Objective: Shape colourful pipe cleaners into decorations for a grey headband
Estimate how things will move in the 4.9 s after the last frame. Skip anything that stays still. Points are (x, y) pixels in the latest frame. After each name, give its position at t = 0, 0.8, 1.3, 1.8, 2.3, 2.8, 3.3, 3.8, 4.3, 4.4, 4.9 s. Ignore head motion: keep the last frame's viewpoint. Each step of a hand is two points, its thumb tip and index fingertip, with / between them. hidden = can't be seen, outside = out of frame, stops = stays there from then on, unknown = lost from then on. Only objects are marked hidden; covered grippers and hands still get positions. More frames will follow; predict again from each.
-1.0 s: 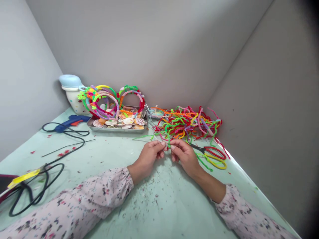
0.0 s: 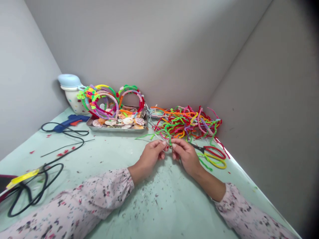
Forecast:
green pipe cleaner: (158, 134) (167, 140) (152, 137) (149, 144) (149, 147) (149, 151) (149, 153) (149, 152) stops
grey headband: (165, 142) (167, 146) (165, 145) (166, 147) (167, 147) (167, 147) (169, 148) (168, 148) (167, 146) (167, 146) (166, 148)
left hand: (167, 142)/(167, 149) (169, 149)/(173, 136) (167, 148)/(170, 145) (168, 147)/(173, 147) (167, 147)/(173, 147) (167, 148)/(173, 147) (168, 148)/(174, 148) (167, 148)/(173, 149) (170, 145)/(168, 149) (171, 146)/(168, 150) (171, 148)/(168, 152)
right hand: (173, 144)/(170, 143) (171, 146)/(169, 148) (172, 147)/(170, 145) (173, 147)/(173, 145) stops

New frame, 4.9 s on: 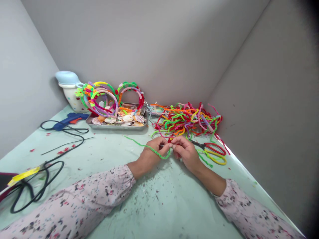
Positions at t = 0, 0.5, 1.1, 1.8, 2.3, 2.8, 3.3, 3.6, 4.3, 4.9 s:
green pipe cleaner: (150, 147) (149, 150) (149, 152) (155, 151) (157, 153) (160, 158) (155, 168) (155, 169) (156, 170) (169, 147)

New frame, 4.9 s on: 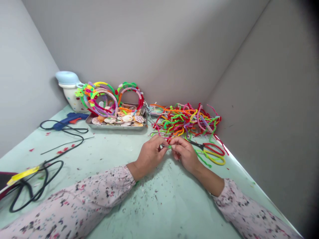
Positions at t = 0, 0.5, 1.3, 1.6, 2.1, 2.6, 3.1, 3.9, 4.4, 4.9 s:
green pipe cleaner: (168, 147) (171, 142) (170, 144) (169, 144) (157, 163) (157, 163) (158, 162) (169, 142) (169, 142) (167, 139)
grey headband: (165, 146) (169, 142) (166, 140) (164, 138) (163, 137) (163, 137) (160, 135) (159, 134) (159, 134) (157, 132)
left hand: (166, 147)/(167, 148) (169, 148)/(170, 146) (169, 144)/(169, 150) (169, 143)/(168, 150) (168, 142)/(165, 150) (169, 141)/(166, 149) (169, 140)/(167, 146) (169, 139)/(168, 148) (169, 139)/(169, 147) (165, 135)/(164, 142)
right hand: (173, 146)/(171, 145) (175, 142)/(175, 141) (173, 143)/(173, 143) (172, 144)/(172, 144) (170, 145)/(171, 145) (171, 145)/(172, 145) (172, 144)/(172, 144) (172, 144)/(171, 143) (172, 144)/(172, 144) (175, 141)/(172, 139)

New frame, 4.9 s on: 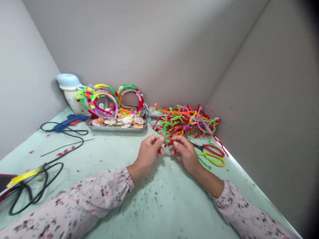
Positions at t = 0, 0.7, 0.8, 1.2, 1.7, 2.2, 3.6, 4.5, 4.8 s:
green pipe cleaner: (167, 141) (167, 138) (167, 138) (167, 134) (152, 135) (164, 133) (170, 141) (169, 135) (169, 133)
grey headband: (157, 133) (157, 134) (157, 134) (161, 133) (161, 134) (163, 133) (163, 134) (159, 132) (160, 133)
left hand: (165, 137)/(164, 144) (168, 142)/(167, 145) (167, 142)/(167, 144) (161, 142)/(160, 136) (168, 145)/(167, 148) (168, 146)/(168, 149) (167, 146)/(168, 149) (164, 143)/(165, 146) (165, 143)/(163, 147)
right hand: (175, 142)/(172, 140) (171, 146)/(168, 144) (170, 146)/(167, 144) (173, 144)/(171, 143) (170, 147)/(169, 142) (172, 146)/(169, 142) (182, 141)/(181, 143) (179, 142)/(175, 135) (168, 147)/(168, 145)

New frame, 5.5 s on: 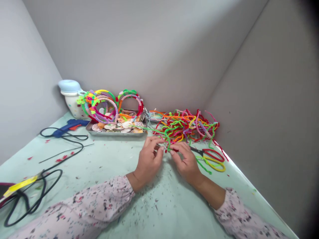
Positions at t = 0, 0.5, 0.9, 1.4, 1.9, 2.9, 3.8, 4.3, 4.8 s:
green pipe cleaner: (160, 133) (156, 137) (155, 138) (151, 140) (150, 143) (149, 142) (149, 144) (148, 146) (149, 148)
left hand: (163, 148)/(166, 143) (167, 150)/(168, 148) (167, 150)/(167, 149) (168, 150)/(168, 149) (167, 150)/(171, 148) (166, 149)/(171, 149) (166, 151)/(171, 148) (166, 151)/(170, 150) (167, 146)/(167, 152)

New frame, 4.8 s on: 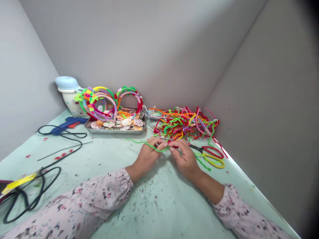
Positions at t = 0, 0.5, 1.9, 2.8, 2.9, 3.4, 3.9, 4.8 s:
green pipe cleaner: (149, 145) (149, 147) (147, 156) (150, 174) (150, 174) (151, 173) (152, 173) (168, 148)

